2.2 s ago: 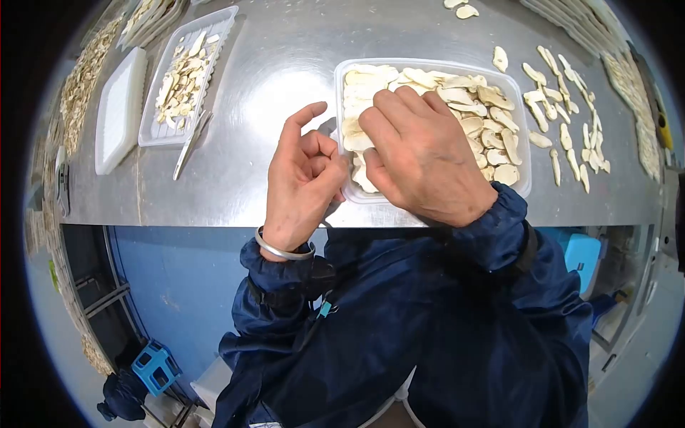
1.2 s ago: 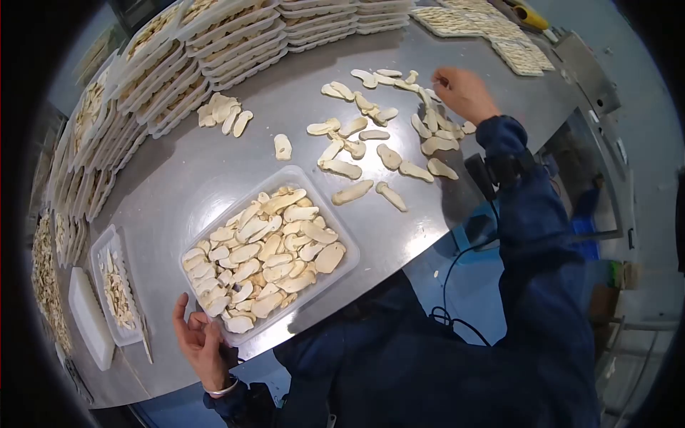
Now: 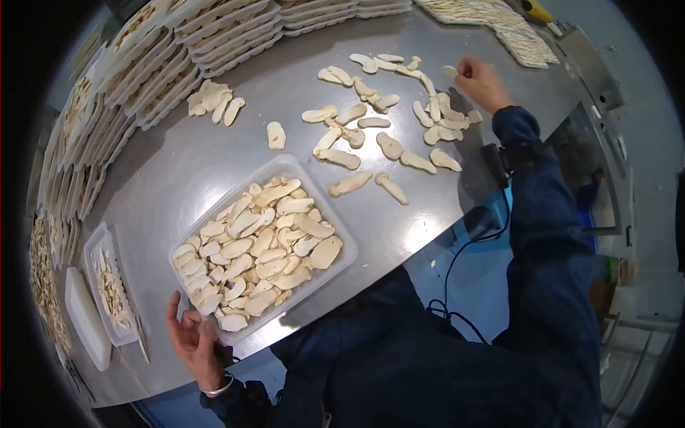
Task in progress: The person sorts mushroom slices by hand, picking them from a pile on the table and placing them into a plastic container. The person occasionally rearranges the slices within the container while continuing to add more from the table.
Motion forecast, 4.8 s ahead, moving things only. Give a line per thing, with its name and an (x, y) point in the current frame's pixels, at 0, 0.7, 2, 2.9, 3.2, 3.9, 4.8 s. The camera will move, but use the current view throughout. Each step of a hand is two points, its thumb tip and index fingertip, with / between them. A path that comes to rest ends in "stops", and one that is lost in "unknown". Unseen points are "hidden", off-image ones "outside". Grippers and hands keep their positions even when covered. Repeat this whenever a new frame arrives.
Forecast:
small oval mushroom slice: (451, 73) (388, 232) (385, 240) (265, 300) (217, 315) hidden (217, 310)
right hand: (456, 77)/(459, 73) (421, 203)/(416, 187) (397, 247)/(392, 235) (278, 303)/(259, 296) (227, 322)/(215, 315) (255, 296)/(241, 288) (469, 142)/(468, 134)

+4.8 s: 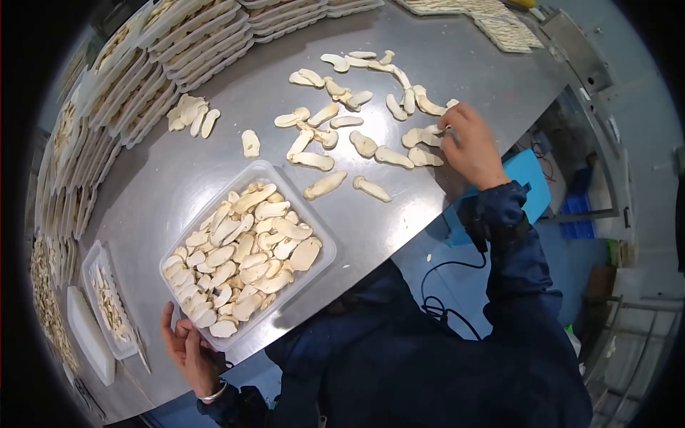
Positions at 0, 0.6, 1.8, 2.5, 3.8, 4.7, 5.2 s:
stubby mushroom slice: (359, 100) (359, 100) hidden (322, 116) (337, 97) stops
right hand: (446, 133)/(445, 125) (437, 100)/(442, 99) (328, 90)/(344, 74) (336, 107)/(321, 102) (409, 143)/(408, 127) (446, 109)/(448, 104) (461, 99)/(463, 95)

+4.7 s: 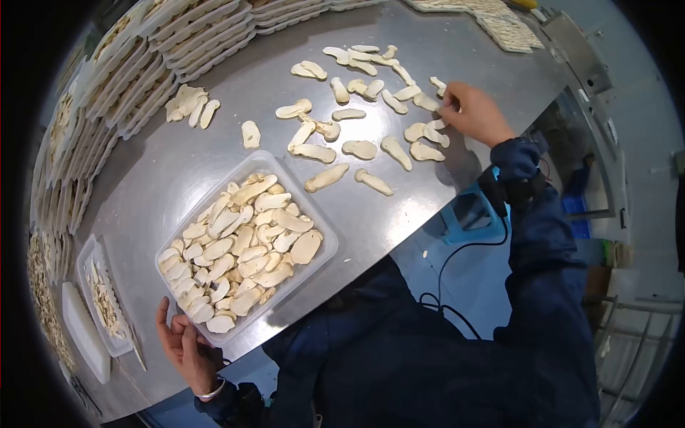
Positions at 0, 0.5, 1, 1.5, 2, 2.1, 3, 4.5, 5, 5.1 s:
small rounded mushroom slice: hidden (448, 93) (460, 104) (458, 108) (430, 112) (359, 153) (211, 318) stops
right hand: (448, 105)/(451, 100) (463, 96)/(464, 92) (475, 108)/(460, 95) (473, 113)/(471, 105) (435, 126)/(442, 109) (369, 173)/(369, 150) (218, 328)/(199, 321) (374, 159)/(382, 153) (454, 84)/(451, 79) (437, 81)/(429, 73)

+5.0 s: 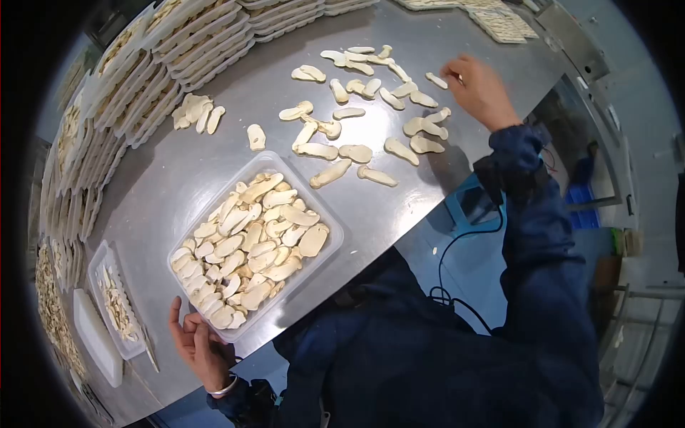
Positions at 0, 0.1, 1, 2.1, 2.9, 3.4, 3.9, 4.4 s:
broad round-capped mushroom slice: (355, 153) (355, 153) (355, 153) (356, 152) (356, 134) (338, 155) (227, 328) (225, 331)
slim mushroom slice: (392, 98) (392, 98) (372, 119) (347, 114) stops
right hand: (447, 77)/(444, 73) (431, 75)/(423, 68) (389, 110)/(390, 100) (366, 152)/(371, 141) (366, 139)/(366, 123) (357, 162)/(353, 143) (244, 329)/(228, 321) (237, 298)/(210, 287)

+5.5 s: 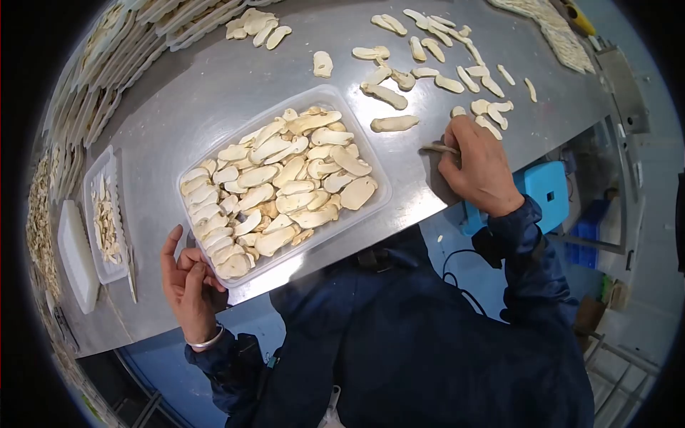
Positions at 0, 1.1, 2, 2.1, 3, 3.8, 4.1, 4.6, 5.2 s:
long narrow mushroom slice: (439, 149) (235, 150) (220, 156) stops
long thick mushroom slice: (395, 124) (395, 124) (395, 124) (395, 124) (403, 123) (404, 116) (248, 144) (223, 165) (224, 164)
right hand: (451, 155)/(457, 145) (246, 153)/(243, 138) (225, 126)/(214, 109) (305, 56)/(300, 39) (419, 136)/(420, 118) (417, 127)/(421, 112) (260, 149)/(255, 127) (228, 168)/(217, 153) (423, 73)/(430, 66)

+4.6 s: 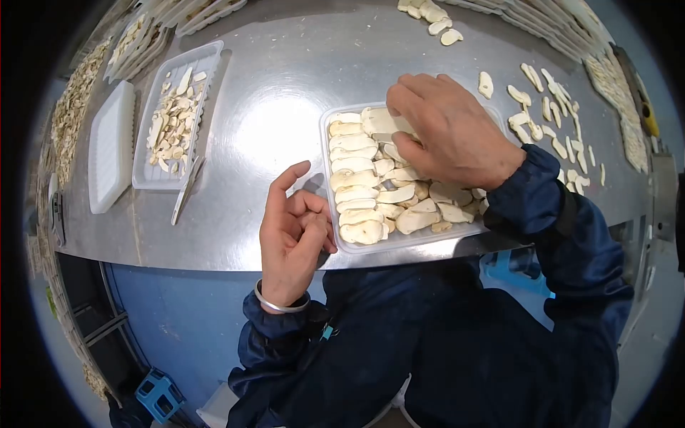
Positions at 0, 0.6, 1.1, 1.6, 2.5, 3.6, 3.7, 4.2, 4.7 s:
long curved mushroom slice: (521, 132) (521, 132) (523, 138) (526, 163) (396, 134) (389, 136) stops
right hand: (410, 132)/(407, 111) (559, 137)/(563, 133) (536, 153)/(539, 152) (547, 166)/(543, 153) (419, 149)/(422, 129) (605, 124)/(605, 121) (608, 137)/(608, 136) (557, 84)/(557, 78) (543, 86)/(547, 88)

